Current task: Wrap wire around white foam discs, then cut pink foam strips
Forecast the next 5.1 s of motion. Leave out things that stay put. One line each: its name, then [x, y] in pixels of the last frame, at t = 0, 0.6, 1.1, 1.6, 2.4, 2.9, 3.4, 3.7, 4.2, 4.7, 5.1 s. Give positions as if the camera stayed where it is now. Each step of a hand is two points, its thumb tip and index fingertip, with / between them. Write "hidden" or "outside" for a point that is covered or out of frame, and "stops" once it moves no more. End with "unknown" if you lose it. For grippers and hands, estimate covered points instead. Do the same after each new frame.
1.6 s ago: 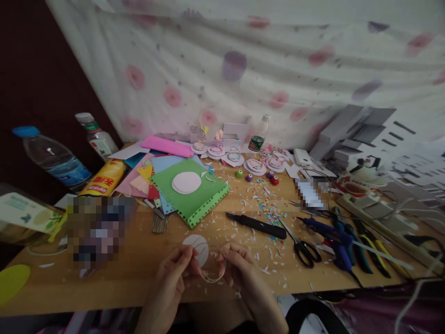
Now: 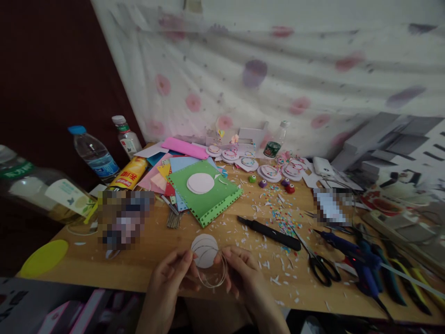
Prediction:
thin white coiled wire: [210, 269] [208, 282] [197, 285] [193, 289] [197, 298] [203, 312] [203, 304] [197, 316] [195, 316] [201, 301] [204, 288]
left hand: [194, 252]/[194, 261] [193, 254]/[194, 263] [198, 265]/[198, 274] [193, 272]/[193, 285] [205, 271]/[202, 289] [212, 277]/[208, 290] [214, 277]/[209, 287] [211, 279]/[208, 288] [208, 278]/[200, 292] [208, 264]/[198, 282] [202, 256]/[197, 276]
right hand: [224, 246]/[213, 264] [220, 257]/[215, 275] [203, 266]/[205, 284] [199, 280]/[203, 296] [213, 281]/[210, 301] [222, 284]/[217, 308] [219, 283]/[215, 306] [216, 288]/[209, 310] [208, 292]/[211, 309] [216, 288]/[217, 300] [214, 275]/[214, 293]

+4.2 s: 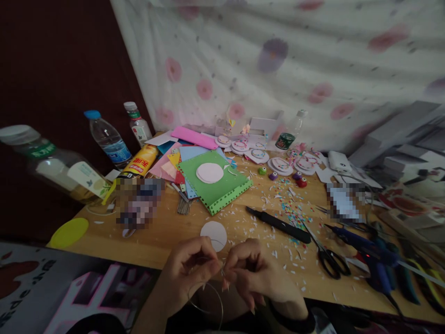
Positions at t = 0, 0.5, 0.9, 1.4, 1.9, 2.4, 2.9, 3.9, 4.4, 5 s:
thin white coiled wire: [209, 293] [214, 280] [216, 270] [212, 271] [210, 271] [210, 273] [211, 269] [199, 275] [204, 267] [211, 247]
left hand: [221, 260]/[213, 272] [221, 248]/[211, 263] [215, 240]/[209, 258] [213, 237]/[209, 251] [210, 245]/[210, 264] [214, 261]/[211, 272] [212, 264]/[200, 280] [198, 239]/[188, 260] [187, 227]/[201, 237] [198, 235]/[199, 240]
right hand: [221, 273]/[223, 289] [227, 271]/[228, 282] [225, 259]/[225, 275] [226, 255]/[215, 260] [217, 256]/[215, 269] [219, 280]/[216, 276] [210, 274]/[228, 282] [214, 242]/[210, 268] [214, 240]/[213, 257] [222, 234]/[218, 242]

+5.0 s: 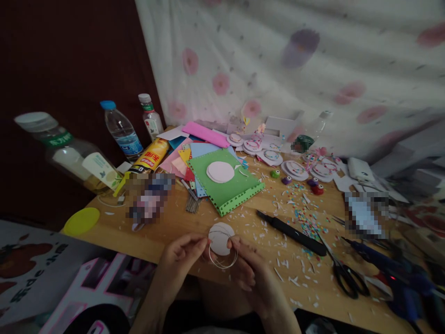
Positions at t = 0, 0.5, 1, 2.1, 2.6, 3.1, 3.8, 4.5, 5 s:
thin white coiled wire: [222, 252] [218, 243] [220, 242] [215, 239] [218, 241] [217, 238] [216, 237] [226, 239] [227, 240]
left hand: [210, 239]/[210, 244] [207, 233]/[206, 242] [230, 262]/[202, 214] [191, 253]/[204, 235] [197, 245]/[210, 232] [201, 247]/[201, 248] [202, 246]/[209, 249] [180, 240]/[186, 258] [214, 241]/[216, 237]
right hand: [235, 240]/[229, 248] [230, 238]/[225, 252] [232, 240]/[226, 249] [232, 237]/[226, 238] [233, 237]/[225, 235] [233, 248]/[234, 257] [227, 253]/[227, 260] [254, 241]/[249, 241] [254, 238]/[252, 240]

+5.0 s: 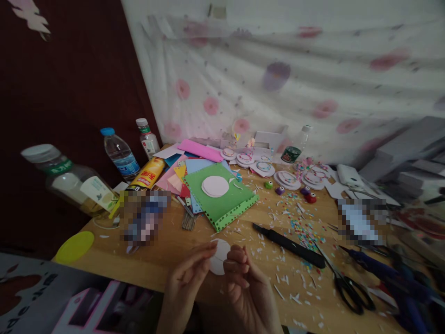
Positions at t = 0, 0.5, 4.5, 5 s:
thin white coiled wire: [221, 259] [217, 256] [219, 255] [208, 263]
left hand: [208, 260]/[212, 255] [210, 268]/[209, 274] unknown
right hand: [247, 254]/[246, 257] [241, 254]/[248, 254] [241, 252]/[230, 246] [240, 261]/[226, 251]

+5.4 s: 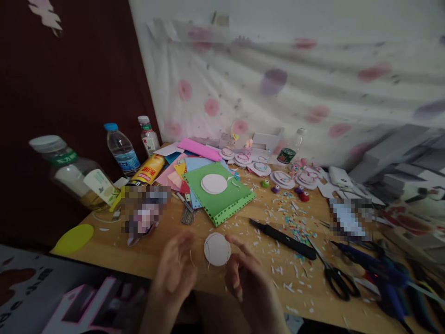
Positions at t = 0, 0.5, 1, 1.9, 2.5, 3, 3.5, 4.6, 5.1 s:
thin white coiled wire: [210, 253] [214, 260] [205, 282] [208, 271] [224, 286] [218, 248] [219, 240] [220, 246] [222, 247]
left hand: [191, 244]/[191, 238] [203, 251]/[209, 258] [202, 253]/[212, 256] [204, 250]/[208, 254] [203, 249]/[197, 270] [211, 262]/[210, 237] [212, 259]/[210, 238] stops
right hand: [237, 250]/[224, 239] [232, 260]/[222, 251] [223, 259]/[213, 258] [216, 264]/[209, 265] [219, 249]/[220, 264] [223, 236]/[221, 243] [222, 232]/[221, 236] [236, 250]/[221, 246] [241, 262]/[224, 256]

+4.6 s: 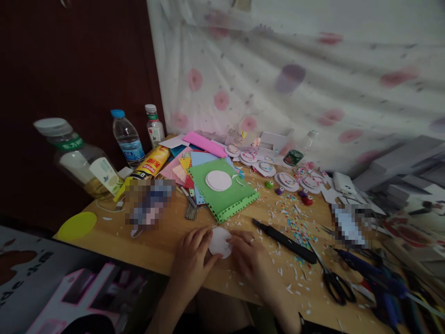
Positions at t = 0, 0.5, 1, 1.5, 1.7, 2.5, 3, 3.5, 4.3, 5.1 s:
left hand: [215, 253]/[214, 232] [214, 254]/[214, 234] [213, 257]/[213, 232] [214, 251]/[214, 233] [212, 246]/[214, 232] [224, 247]/[215, 232] stops
right hand: [239, 248]/[224, 243] [243, 260]/[226, 253] [247, 258]/[229, 251] [248, 260]/[229, 260] [248, 260]/[230, 260] [248, 259]/[235, 242] [248, 255]/[242, 240] [240, 244]/[229, 240] [232, 218]/[227, 220] [249, 242]/[240, 223]

